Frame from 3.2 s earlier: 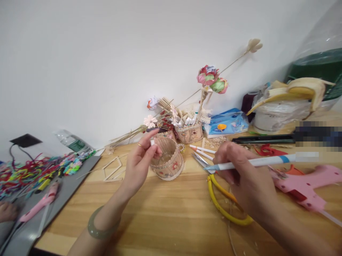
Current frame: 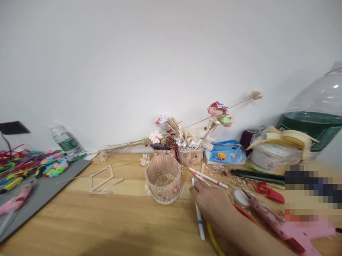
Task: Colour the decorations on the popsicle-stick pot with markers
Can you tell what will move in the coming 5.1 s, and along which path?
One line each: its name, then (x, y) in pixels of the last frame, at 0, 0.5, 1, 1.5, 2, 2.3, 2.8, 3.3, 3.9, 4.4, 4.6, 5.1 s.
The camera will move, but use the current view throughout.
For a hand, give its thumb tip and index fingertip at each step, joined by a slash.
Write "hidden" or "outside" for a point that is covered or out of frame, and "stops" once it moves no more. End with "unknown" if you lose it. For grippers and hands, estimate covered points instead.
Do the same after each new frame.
right hand: (196, 197)/(194, 194) (191, 192)/(190, 185) (198, 176)/(198, 172) (190, 148)/(190, 142) (182, 136)/(184, 133) (183, 139)/(182, 135) (184, 145)/(182, 140) (188, 144)/(188, 139) (186, 145)/(188, 140) (182, 148)/(184, 141) (183, 141)/(186, 136) (163, 167)/(162, 163)

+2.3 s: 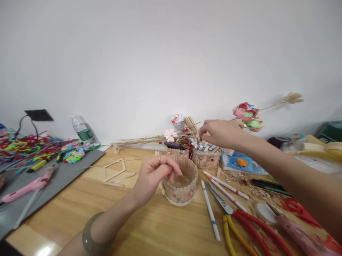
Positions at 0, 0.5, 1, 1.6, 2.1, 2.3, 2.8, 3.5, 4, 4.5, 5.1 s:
popsicle-stick pot with lace trim: (180, 182) (180, 182) (180, 182) (180, 182) (180, 182) (180, 182) (180, 182) (180, 182) (180, 182) (180, 182) (183, 189)
white marker with yellow-orange tip: hidden hidden hidden hidden hidden hidden (186, 206) (249, 205) (265, 220) (295, 221) (336, 222)
small white marker cap: hidden hidden hidden hidden hidden hidden (178, 164) (203, 205) (218, 217) (196, 193) (182, 179)
left hand: (171, 166)/(180, 175) (170, 166)/(179, 174) (168, 163)/(177, 171) (169, 165)/(178, 174) (173, 168)/(181, 178) (174, 167)/(183, 171) (187, 180)/(185, 174) (216, 212)/(200, 215) (215, 211)/(191, 234) (177, 160)/(172, 184) (189, 179)/(180, 187)
right hand: (201, 141)/(200, 137) (201, 147)/(199, 142) (205, 146)/(205, 141) (203, 147)/(205, 142) (200, 150)/(202, 143) (203, 143)/(207, 138) (194, 171)/(191, 166) (215, 183)/(224, 207) (219, 191)/(235, 221) unknown

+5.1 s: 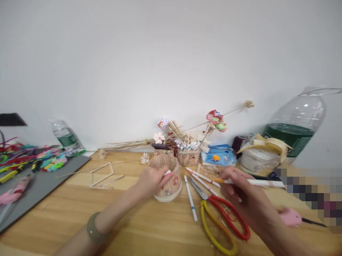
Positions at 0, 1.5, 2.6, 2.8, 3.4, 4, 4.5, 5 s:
popsicle-stick pot with lace trim: (168, 181) (169, 196) stops
white marker with yellow-orange tip: (251, 183) (205, 208) (204, 206) (204, 206) (204, 205) (206, 207) stops
right hand: (226, 172)/(225, 183) (181, 195)/(190, 207) (179, 194)/(189, 205) (180, 195)/(190, 207) (180, 193)/(191, 205) (181, 194)/(192, 206) stops

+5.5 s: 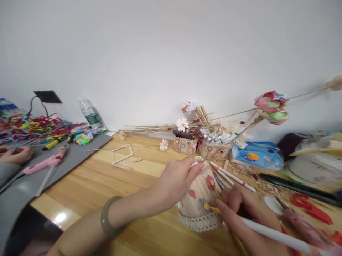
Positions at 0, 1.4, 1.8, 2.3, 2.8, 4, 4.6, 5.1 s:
white marker with yellow-orange tip: (259, 228) (282, 215) (282, 214) (274, 213) (275, 212) (272, 210) (277, 213) (276, 213)
right hand: (216, 200)/(232, 220) (223, 187)/(239, 208) (222, 181)/(237, 200) (218, 179)/(231, 197) (219, 179)/(232, 195) (218, 180)/(229, 195) (218, 181)/(232, 197) (219, 179)/(232, 195)

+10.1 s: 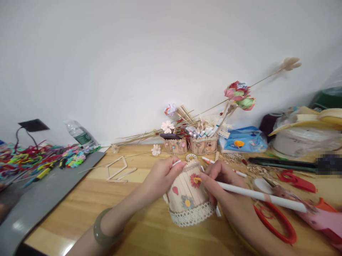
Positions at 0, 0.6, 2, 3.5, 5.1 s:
popsicle-stick pot with lace trim: (189, 193) (189, 192) (188, 193) (181, 182) (179, 190)
white marker with yellow-orange tip: (250, 193) (250, 194) (251, 194) (259, 179) (210, 190)
left hand: (184, 162)/(175, 174) (184, 161)/(175, 174) (184, 163)/(175, 174) (173, 153)/(166, 163) (176, 155)/(172, 170)
right hand: (201, 173)/(213, 185) (199, 174)/(213, 187) (201, 173)/(214, 186) (214, 162)/(227, 176) (192, 204)/(193, 163)

